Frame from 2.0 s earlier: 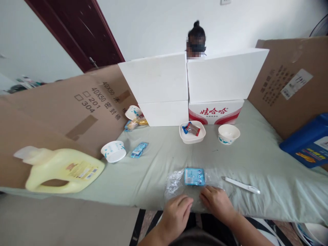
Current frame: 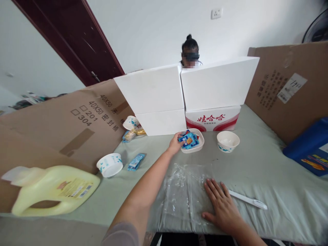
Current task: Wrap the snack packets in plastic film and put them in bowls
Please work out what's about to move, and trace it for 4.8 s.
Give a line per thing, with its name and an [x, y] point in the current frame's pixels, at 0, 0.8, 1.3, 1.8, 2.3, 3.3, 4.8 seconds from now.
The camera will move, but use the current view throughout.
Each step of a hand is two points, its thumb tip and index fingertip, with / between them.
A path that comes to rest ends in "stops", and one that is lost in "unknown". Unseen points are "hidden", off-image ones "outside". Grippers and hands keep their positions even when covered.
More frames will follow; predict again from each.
clear plastic film: [186, 197] [188, 196] [192, 201] [193, 188] [192, 187] [193, 183] [189, 182]
left hand: [186, 140]/[182, 134] [167, 205]/[168, 191] [162, 218]/[166, 218] [171, 181]/[173, 180] [170, 176]/[172, 175] [193, 197]/[195, 180] [164, 192]/[168, 192]
right hand: [203, 214]/[204, 185] [209, 219]/[209, 189] [223, 224]/[221, 226] [215, 182]/[213, 177] [215, 178]/[213, 174] [209, 175]/[206, 170] [215, 199]/[213, 201]

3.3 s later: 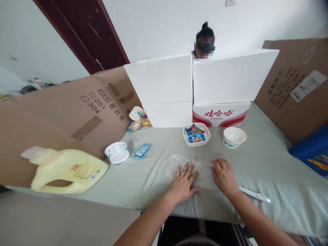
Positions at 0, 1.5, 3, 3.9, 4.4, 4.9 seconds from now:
clear plastic film: [197, 174] [194, 173] [200, 184] [198, 183] [197, 183] [195, 181]
left hand: [197, 186]/[199, 171] [169, 180]/[173, 180] [201, 199]/[200, 177] [196, 185]/[198, 190] [193, 181]/[191, 172] [190, 179]/[190, 173]
right hand: [213, 167]/[210, 162] [219, 189]/[216, 190] [218, 177]/[218, 179] [211, 196]/[201, 193] [214, 195]/[204, 191] [204, 205]/[198, 200]

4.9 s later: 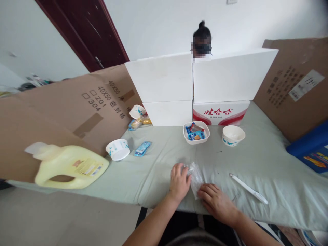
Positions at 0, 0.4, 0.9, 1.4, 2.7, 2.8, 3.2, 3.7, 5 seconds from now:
clear plastic film: [195, 178] [197, 177] [190, 174] [194, 179] [230, 132] [228, 134] hidden hidden hidden
white utility knife: [249, 189] [249, 189] [249, 189] [249, 189] [249, 189] [249, 189] [249, 189] [247, 189] [211, 181]
light blue snack packets: [142, 148] [142, 148] [142, 148] [142, 148] [142, 148] [142, 148] [142, 148] [145, 146] [199, 180]
clear plastic film: [142, 148] [142, 148] [142, 148] [142, 148] [142, 148] [142, 148] [142, 148] [145, 146] [199, 180]
left hand: [189, 175]/[190, 169] [193, 181]/[198, 173] [185, 176]/[189, 166] [192, 172]/[192, 176] [192, 181]/[192, 181] [192, 181]/[192, 182] [195, 187]/[196, 184] [148, 149]/[145, 144] [193, 188]/[197, 184]
right hand: [203, 200]/[197, 195] [199, 188]/[197, 190] [192, 168]/[191, 166] [200, 169]/[196, 170] [233, 132]/[229, 132] [227, 136]/[228, 135] [224, 138]/[225, 139] [231, 172]/[228, 172] [218, 184]/[211, 179]

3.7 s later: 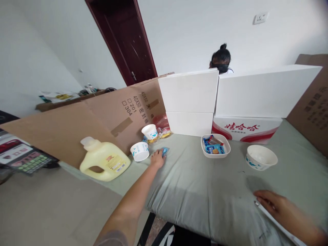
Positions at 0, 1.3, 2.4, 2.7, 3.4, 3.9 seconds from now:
white utility knife: [279, 226] [231, 204] [287, 234] stops
light blue snack packets: [163, 152] [217, 199] [218, 196] [214, 198] stops
clear plastic film: [163, 152] [218, 199] [227, 198] [213, 197] [219, 200] [219, 211]
left hand: [165, 155]/[163, 149] [209, 207]/[214, 204] [223, 217]/[228, 207] [186, 188]/[187, 184] [206, 196]/[209, 188] [207, 235]/[205, 235]
right hand: [257, 199]/[252, 197] [240, 210]/[230, 202] [234, 220]/[226, 207] [236, 217]/[231, 209] [232, 215]/[223, 207] [230, 219]/[219, 211]

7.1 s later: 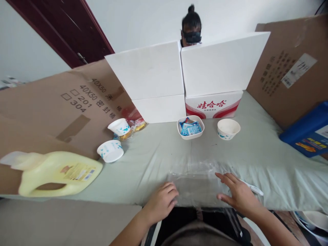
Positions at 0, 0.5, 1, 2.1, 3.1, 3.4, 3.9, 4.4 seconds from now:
clear plastic film: [197, 184] [195, 180] [193, 179] [203, 181] [192, 182] [194, 182] [193, 176] [192, 174]
left hand: [178, 201]/[182, 196] [173, 188]/[175, 190] [173, 170]/[172, 166] [203, 196]/[200, 171] [176, 200]/[181, 196] [168, 195]/[174, 196] [167, 175]/[167, 173] [169, 170]/[169, 171]
right hand: [217, 196]/[213, 175] [222, 196]/[216, 197] [215, 173]/[214, 167] [229, 186]/[224, 171] [206, 193]/[201, 181] [221, 202]/[214, 194] [219, 174]/[216, 174] [215, 166]/[216, 169]

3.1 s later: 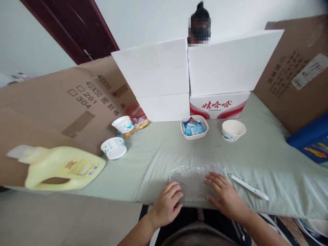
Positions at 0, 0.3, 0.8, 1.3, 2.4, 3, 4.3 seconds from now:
clear plastic film: [195, 183] [197, 184] [196, 176] [195, 175] [192, 176] [203, 185] [200, 175]
left hand: [178, 201]/[183, 196] [170, 195]/[175, 196] [169, 175]/[169, 173] [171, 170]/[171, 171] [166, 174]/[159, 165] [213, 208]/[218, 204] [193, 167]/[196, 164]
right hand: [209, 195]/[204, 183] [223, 205]/[217, 196] [222, 176]/[219, 176] [218, 168]/[219, 171] [217, 175]/[214, 165] [219, 184]/[211, 180] [204, 194]/[198, 187]

